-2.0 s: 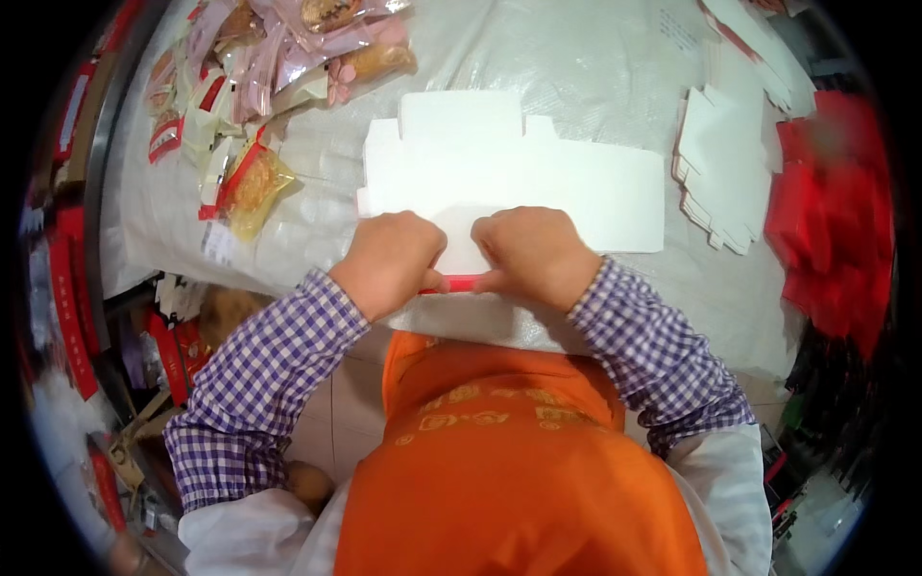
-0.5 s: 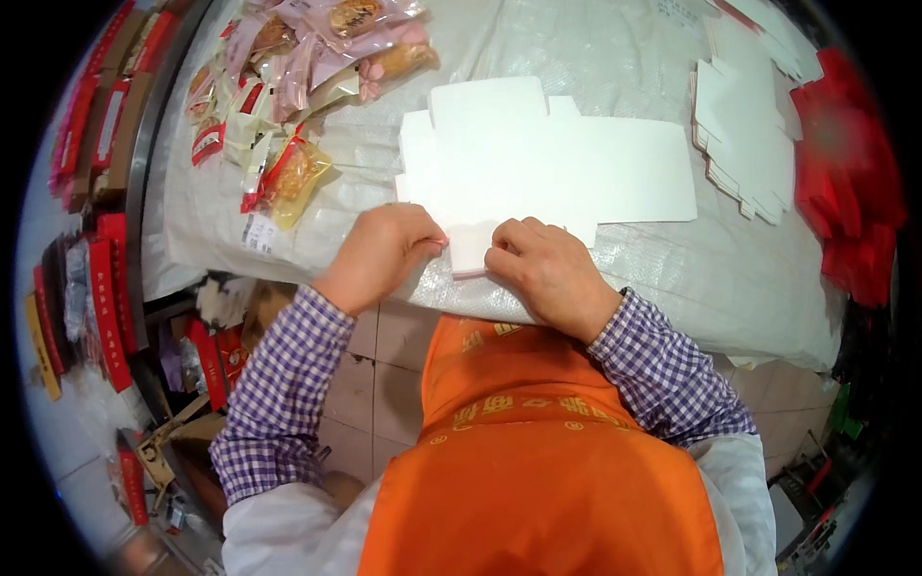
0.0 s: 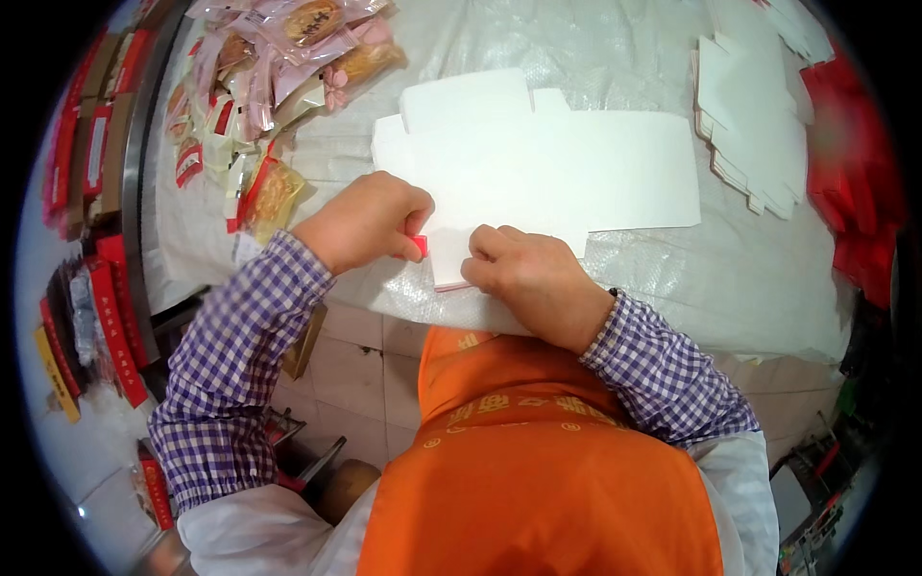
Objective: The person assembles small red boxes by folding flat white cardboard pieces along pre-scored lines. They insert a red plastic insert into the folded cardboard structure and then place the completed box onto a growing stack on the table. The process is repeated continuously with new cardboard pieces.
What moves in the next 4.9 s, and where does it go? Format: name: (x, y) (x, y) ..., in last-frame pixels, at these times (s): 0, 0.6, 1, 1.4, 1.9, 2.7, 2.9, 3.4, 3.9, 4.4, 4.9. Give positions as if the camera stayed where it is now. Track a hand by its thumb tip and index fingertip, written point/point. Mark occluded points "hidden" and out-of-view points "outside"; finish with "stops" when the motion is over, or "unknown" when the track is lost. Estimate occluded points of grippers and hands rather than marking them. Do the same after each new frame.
stack of white and red cardboard box blanks: (519, 174) (541, 181) (540, 182) (539, 181) (537, 177) (529, 189) (530, 193) (539, 222) (526, 221) (518, 224) (504, 194)
left hand: (413, 255)/(399, 230) (446, 263)/(460, 232) (446, 259)/(459, 243) (444, 254)/(455, 241) (444, 262)/(458, 245) (407, 231)/(420, 221) (393, 226)/(418, 220) (433, 191)/(471, 156) (478, 266)/(493, 236) (474, 262)/(487, 237) (472, 248)/(467, 224)
right hand: (494, 280)/(485, 276) (470, 284)/(460, 258) (563, 284)/(562, 246) (561, 272)/(558, 248) (564, 233)/(574, 216) (653, 298)/(635, 231) (669, 282)/(631, 241) (605, 353)/(589, 330) (569, 367)/(548, 336) (576, 244)/(546, 214) (564, 230)/(552, 203)

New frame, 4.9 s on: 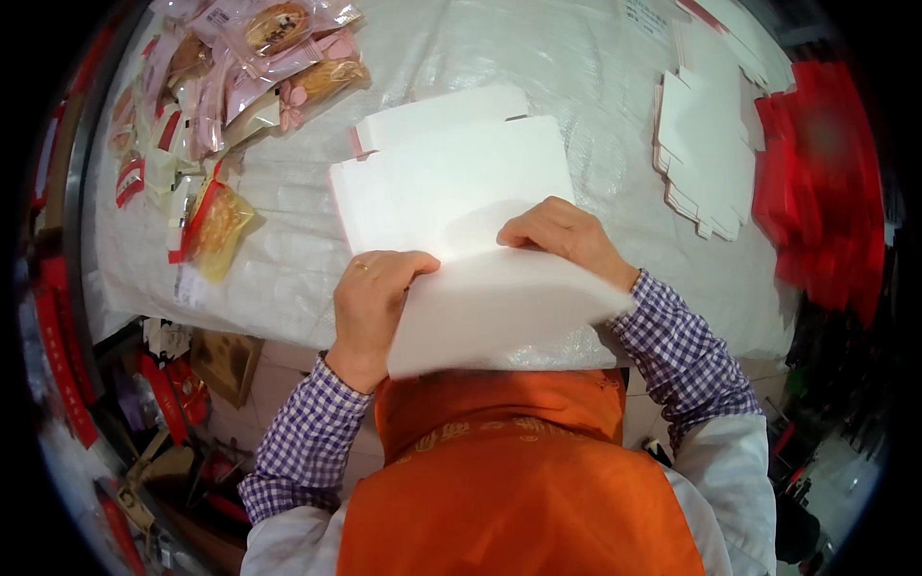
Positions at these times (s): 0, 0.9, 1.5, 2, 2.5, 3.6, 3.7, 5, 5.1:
stack of white and red cardboard box blanks: (464, 230) (451, 190) (446, 166) (465, 220) (470, 262) (458, 221) (458, 220) (458, 172) (477, 164)
left hand: (431, 286)/(427, 263) (430, 245)/(388, 217) (448, 232)/(387, 192) (402, 265)/(406, 257) (436, 317)/(447, 297) (451, 276)/(403, 257) (451, 274)/(402, 254) (425, 230)/(402, 224) (427, 217)/(410, 211)
right hand: (522, 265)/(511, 240) (490, 228)/(520, 177) (468, 222)/(514, 165) (524, 274)/(517, 259) (528, 312)/(512, 294) (490, 265)/(533, 231) (490, 264)/(533, 229) (504, 204)/(531, 170) (528, 181)/(538, 153)

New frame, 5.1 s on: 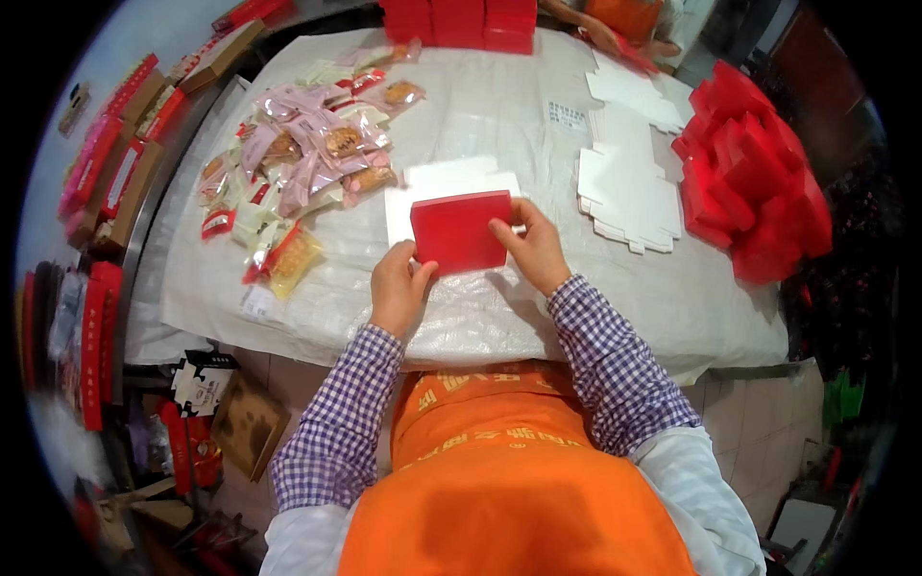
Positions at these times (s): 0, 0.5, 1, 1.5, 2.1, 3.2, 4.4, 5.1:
stack of white and red cardboard box blanks: (455, 228) (462, 240) (466, 225) (468, 226) (467, 229) (467, 229) (470, 215) (470, 209)
left hand: (428, 269)/(417, 265) (453, 322)/(454, 293) (447, 305)/(459, 283) (450, 328)/(464, 306) (464, 332)/(464, 324) (446, 325)/(436, 316) (447, 318)/(420, 305) (443, 315)/(441, 289)
right hand: (484, 230)/(491, 216) (513, 311)/(505, 290) (490, 305)/(491, 279) (503, 326)/(494, 309) (489, 334)/(493, 325) (489, 317)/(501, 312) (491, 305)/(516, 290) (473, 310)/(475, 303)

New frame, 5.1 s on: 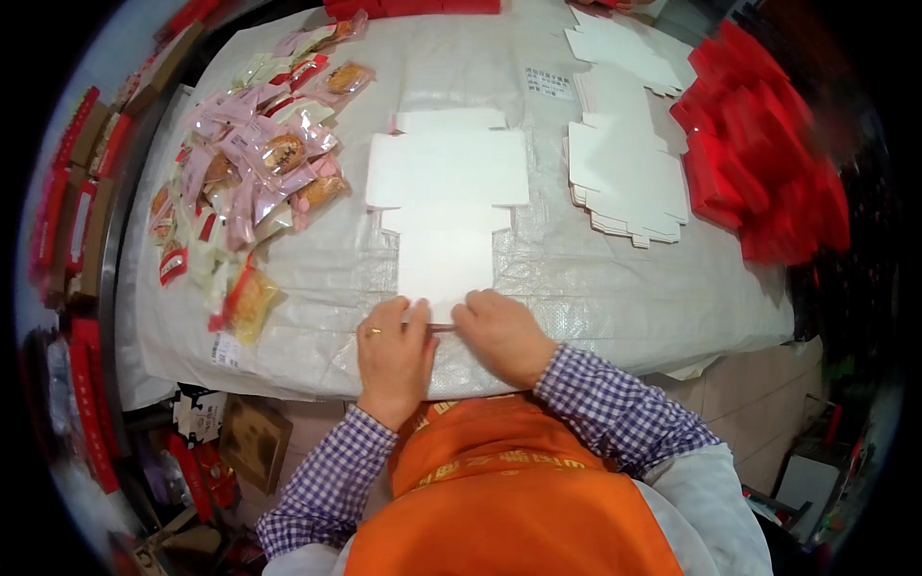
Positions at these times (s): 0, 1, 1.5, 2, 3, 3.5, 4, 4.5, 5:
stack of white and red cardboard box blanks: (447, 212) (422, 255) (418, 263) (422, 266) (429, 262) (429, 264) (427, 262) (431, 292) (431, 288)
left hand: (429, 339)/(422, 313) (315, 338)/(322, 330) (419, 343)/(415, 312) (425, 324)/(426, 315) (419, 325)/(423, 302) (443, 335)/(456, 303) (447, 315)/(441, 300) (443, 337)/(448, 325) (458, 339)/(465, 316)
right hand: (461, 331)/(463, 322) (512, 288)/(488, 261) (484, 327)/(474, 308) (487, 331)/(473, 318) (504, 321)/(488, 297) (508, 317)/(490, 297) (507, 298)/(496, 287) (540, 323)/(521, 303) (535, 328)/(517, 304)

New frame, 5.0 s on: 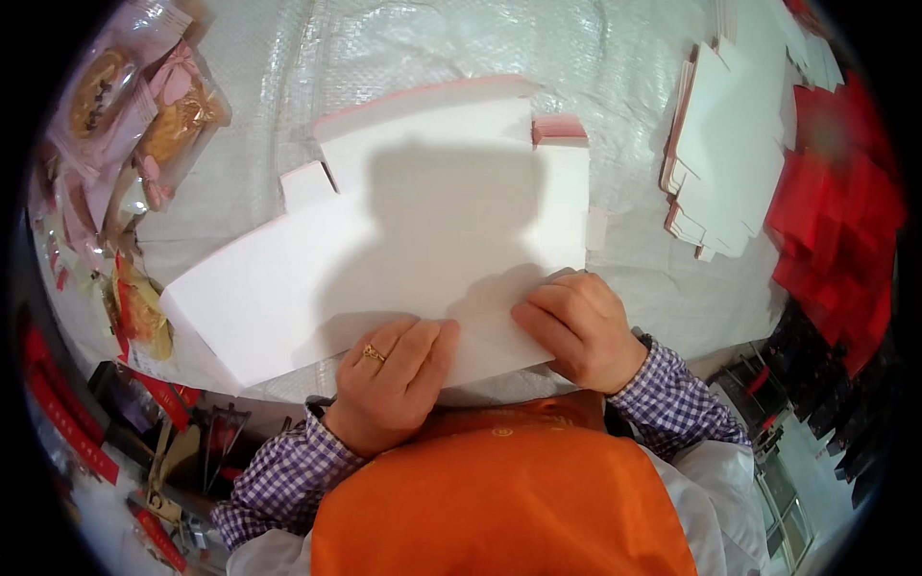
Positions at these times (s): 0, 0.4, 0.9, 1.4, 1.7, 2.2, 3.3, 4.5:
stack of white and red cardboard box blanks: (392, 255) (385, 244) (380, 235) (370, 211) (376, 238) (382, 249) (382, 200) (377, 185)
left hand: (434, 352)/(446, 326) (442, 322)/(411, 285) (419, 285)/(380, 241) (415, 277)/(380, 228) (426, 308)/(436, 282) (436, 338)/(450, 326) (428, 301)/(429, 301) (415, 284)/(419, 273)
right hand: (539, 339)/(525, 311) (501, 299)/(531, 257) (491, 273)/(541, 207) (484, 265)/(515, 203) (494, 319)/(494, 311) (491, 324)/(492, 322) (479, 304)/(489, 286) (479, 278)/(491, 238)

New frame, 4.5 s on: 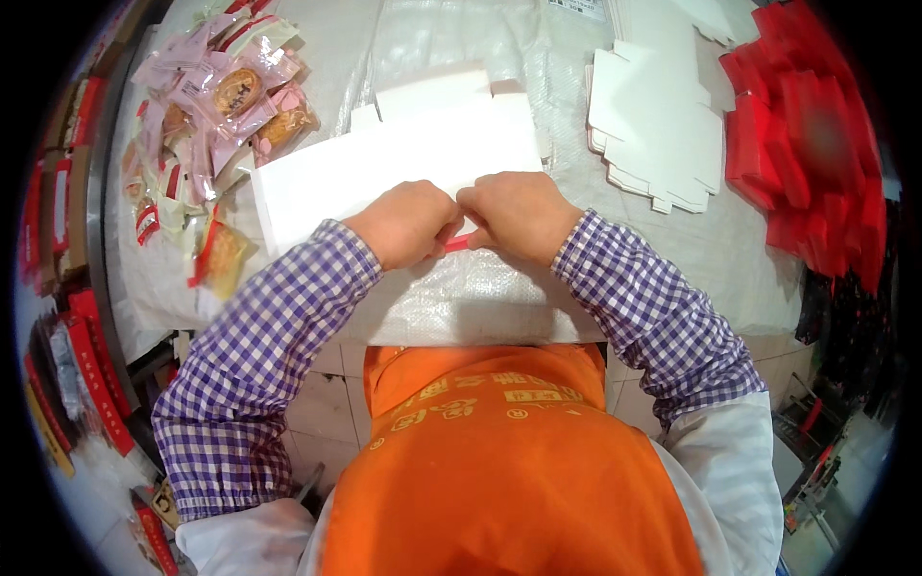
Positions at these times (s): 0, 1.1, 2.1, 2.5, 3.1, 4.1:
stack of white and red cardboard box blanks: (403, 174) (405, 167) (452, 197) (450, 183) (443, 172) (438, 160)
left hand: (429, 250)/(431, 239) (432, 242)/(429, 202) (375, 260)/(380, 251) (436, 305)/(447, 282) (439, 270)/(427, 261) (438, 254)/(402, 226)
right hand: (473, 240)/(481, 213) (496, 232)/(511, 204) (515, 292)/(507, 274) (489, 292)/(486, 280) (484, 265)/(503, 253) (481, 245)/(504, 206)

